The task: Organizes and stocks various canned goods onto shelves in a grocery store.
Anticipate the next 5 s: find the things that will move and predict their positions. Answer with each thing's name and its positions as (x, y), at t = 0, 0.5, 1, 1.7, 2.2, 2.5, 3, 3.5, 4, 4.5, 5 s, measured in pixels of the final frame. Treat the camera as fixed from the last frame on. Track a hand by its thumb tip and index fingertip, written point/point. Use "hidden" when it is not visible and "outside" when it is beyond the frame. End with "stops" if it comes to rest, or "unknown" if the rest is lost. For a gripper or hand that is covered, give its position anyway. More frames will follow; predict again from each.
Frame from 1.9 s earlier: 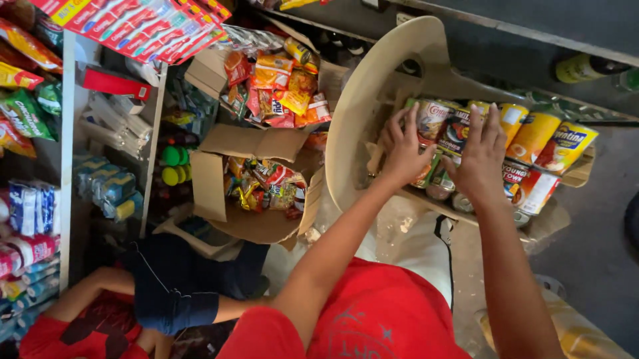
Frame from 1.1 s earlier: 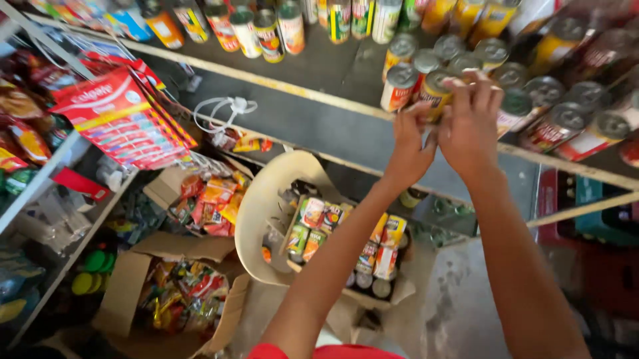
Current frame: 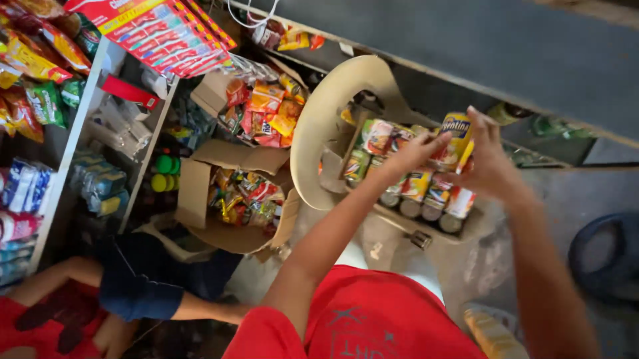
yellow Argentina can: (454, 138) (422, 154) stops
white Century tuna can: hidden hidden hidden hidden outside outside (521, 161) (453, 156) (444, 152) (444, 165) (444, 165)
left hand: (448, 136)/(449, 145) (402, 159)/(418, 129) (399, 170)/(419, 126) (458, 141)/(456, 91) outside outside (507, 141)/(519, 149) (434, 178)/(438, 154) (426, 176)/(435, 148) outside outside
right hand: (440, 175)/(469, 113) (410, 178)/(433, 133) (407, 174)/(426, 128) (451, 149)/(460, 117) outside outside (542, 156)/(553, 138) (438, 178)/(463, 136) (428, 171)/(461, 125) (544, 77)/outside (561, 90)/outside

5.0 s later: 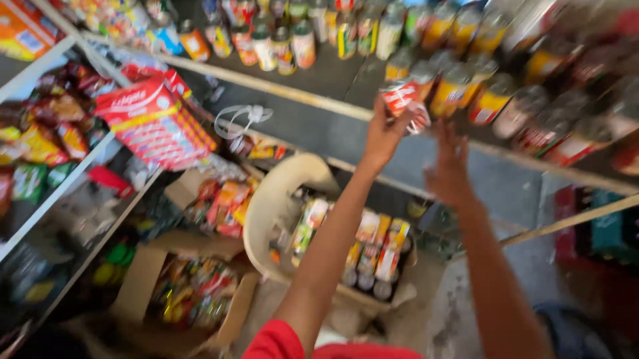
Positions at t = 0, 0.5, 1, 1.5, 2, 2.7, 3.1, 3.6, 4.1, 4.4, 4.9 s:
red Uni-Pak can: (404, 105) (391, 253) (387, 241) (390, 231) stops
dark red Young's Town can: (544, 133) (544, 133) (544, 133) (544, 133) (545, 125) (408, 220) (340, 261) (322, 248) hidden hidden hidden
red Family's sardines can: (579, 143) (579, 143) (579, 143) (579, 143) (579, 143) (579, 143) (579, 143) (579, 143) (579, 143) (579, 143) (579, 122)
left hand: (410, 110)/(397, 88) (394, 252)/(395, 246) (385, 284)/(387, 255) (401, 254)/(402, 224) (502, 179)/(520, 138) (409, 233)/(401, 207) (350, 273)/(343, 259) (327, 267)/(316, 247) (334, 242)/(326, 219) (418, 205)/(422, 185) (569, 153)/(578, 114)
right hand: (424, 171)/(439, 125) (381, 270)/(398, 229) (387, 249)/(396, 223) (415, 244)/(432, 214) (546, 142)/(573, 119) (406, 219)/(414, 214) (344, 274)/(339, 245) (316, 265)/(311, 249) (330, 244)/(325, 231) (421, 207)/(416, 193) (542, 170)/(564, 146)

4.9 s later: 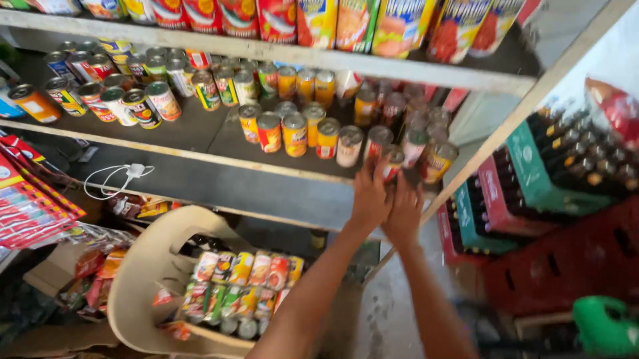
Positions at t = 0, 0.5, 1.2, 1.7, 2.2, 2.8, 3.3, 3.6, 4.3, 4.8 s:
red Family's sardines can: (391, 164) (370, 180) (264, 318) (218, 303) (215, 300) (198, 305) stops
yellow can with gold lid: (313, 122) (313, 122) (313, 122) (313, 122) (313, 122) (313, 122) (313, 122) (313, 122) (318, 109) (361, 122)
left hand: (391, 187)/(385, 158) (377, 191)/(350, 176) (279, 315)/(279, 302) (222, 320)/(214, 297) (220, 320)/(211, 293) (297, 174)/(289, 143) (364, 149)/(380, 90) (355, 109)/(353, 67) (309, 129)/(317, 106) (293, 116)/(296, 96)
right hand: (382, 202)/(390, 182) (389, 217)/(409, 189) (272, 347)/(277, 305) (234, 324)/(231, 301) (222, 330)/(222, 302) (353, 176)/(356, 163) (376, 158)/(373, 120) (402, 132)/(394, 95) (328, 113)/(325, 81) (350, 99)/(360, 92)

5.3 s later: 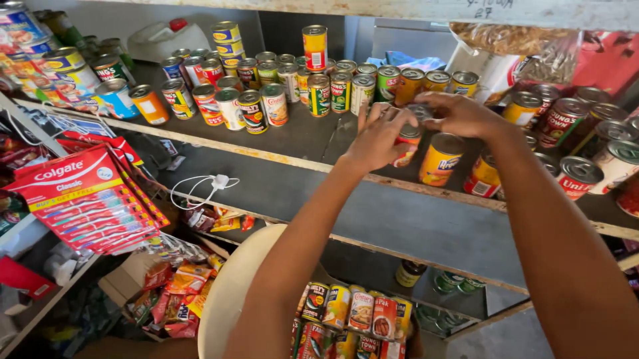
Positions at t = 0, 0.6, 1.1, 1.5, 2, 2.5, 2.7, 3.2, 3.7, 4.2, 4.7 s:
red and orange can: (406, 146) (420, 161) (425, 159) stops
yellow can with red lettering: (382, 131) (382, 131) (380, 134) (402, 152) (389, 150) (375, 147) stops
red and yellow 555 can: (316, 48) (316, 48) (316, 48) (316, 48) (316, 48) (310, 43) (309, 65) (363, 143) stops
green Young's Town can: (319, 95) (319, 95) (319, 95) (319, 95) (319, 95) (319, 95) (316, 94) (308, 93) (329, 108) (341, 143) (341, 143)
white and green can: (362, 94) (362, 94) (362, 94) (362, 94) (362, 94) (362, 94) (362, 94) (362, 94) (368, 111) hidden hidden
yellow Wow Ulam can: hidden hidden hidden hidden hidden hidden hidden (296, 81) (296, 81) (306, 93) (315, 103)
left hand: (409, 146)/(411, 122) (427, 169)/(424, 137) (393, 180)/(361, 141) (396, 180)/(358, 138) (344, 135)/(327, 97) (336, 137)/(323, 106) (328, 134)/(314, 104) (325, 119)/(310, 80) (338, 111)/(323, 95) (328, 91)/(323, 73) (329, 92)/(323, 81)
right hand: (423, 127)/(415, 98) (490, 139)/(482, 122) (377, 135)/(366, 104) (398, 153)/(380, 134) (341, 77)/(337, 48) (315, 54)/(316, 30) (324, 69)/(327, 48) (366, 98)/(377, 96) (380, 105)/(385, 100) (354, 89)/(347, 77) (353, 92)/(354, 79)

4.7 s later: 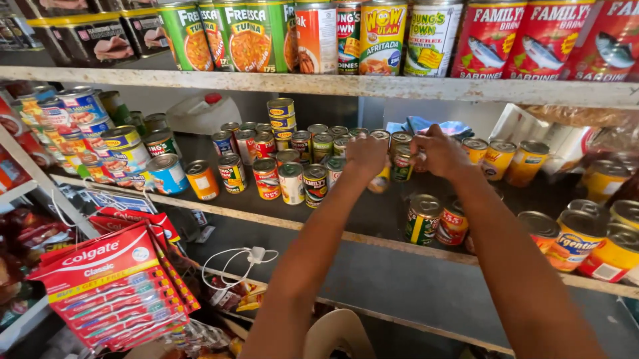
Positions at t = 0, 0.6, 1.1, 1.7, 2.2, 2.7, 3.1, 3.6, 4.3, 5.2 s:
green Young's Town can: (402, 163) (408, 161) (434, 191) (434, 191) (434, 191) (434, 191) (434, 191) hidden hidden hidden
yellow Wow Ulam can: (378, 176) (391, 211) stops
small yellow-orange can: (380, 139) (380, 139) (380, 139) (376, 151) (376, 183) (408, 182) stops
small yellow can: (401, 141) (401, 141) (401, 141) (396, 155) (406, 181) hidden hidden hidden (409, 177) (409, 177)
small red can: (417, 158) (417, 158) (417, 158) (417, 158) (420, 157) (422, 156) (430, 162) hidden hidden (444, 167)
green 555 can: (446, 153) (446, 153) (446, 153) (446, 153) (446, 153) (446, 153) (449, 166) (462, 180) stops
orange-brown can: hidden hidden hidden hidden hidden (465, 163) hidden hidden hidden (504, 173)
orange can with oval logo: (498, 159) (498, 159) (498, 159) (498, 159) hidden hidden hidden (491, 161) (479, 175) hidden
orange can with dark label: (526, 163) (526, 163) (526, 163) (526, 163) (526, 163) (526, 163) (526, 163) (515, 172) (510, 186) (592, 167)
left hand: (389, 164)/(380, 153) (385, 154)/(378, 151) (373, 150)/(378, 136) (374, 135)/(376, 133) (378, 185)/(378, 178) (423, 158)/(425, 140) (422, 154)/(422, 151) (474, 161)/(471, 146) (482, 163)/(478, 155) (576, 208)/(551, 155)
right hand: (414, 165)/(414, 152) (415, 162)/(416, 154) (418, 156)/(415, 149) (400, 153)/(404, 150) (411, 170)/(412, 171) (456, 162)/(454, 147) (454, 175)/(452, 163) (506, 163)/(500, 143) (515, 179)/(513, 174) (610, 182)/(610, 174)

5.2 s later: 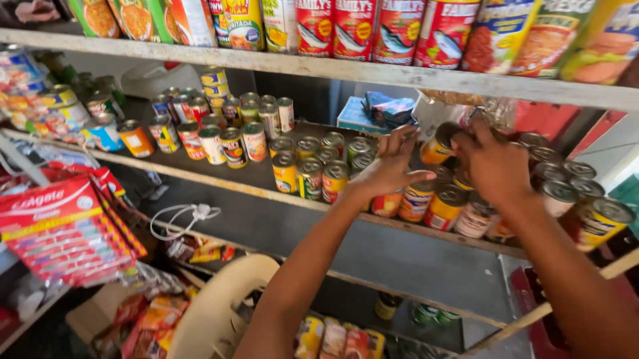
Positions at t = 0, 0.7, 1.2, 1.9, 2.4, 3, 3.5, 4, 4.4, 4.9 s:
orange can with dark label: (440, 144) (350, 332) outside outside outside outside outside stops
left hand: (434, 180)/(422, 134) (359, 358)/(348, 315) outside outside/(298, 358) outside/(298, 336) (322, 355)/(321, 314) outside/(292, 343) outside/(297, 353) (364, 358)/(351, 297) (471, 264)/(479, 232)
right hand: (456, 157)/(458, 151) (361, 337)/(367, 303) outside/(291, 356) outside outside outside outside outside outside/(367, 343) (506, 238)/(528, 211)

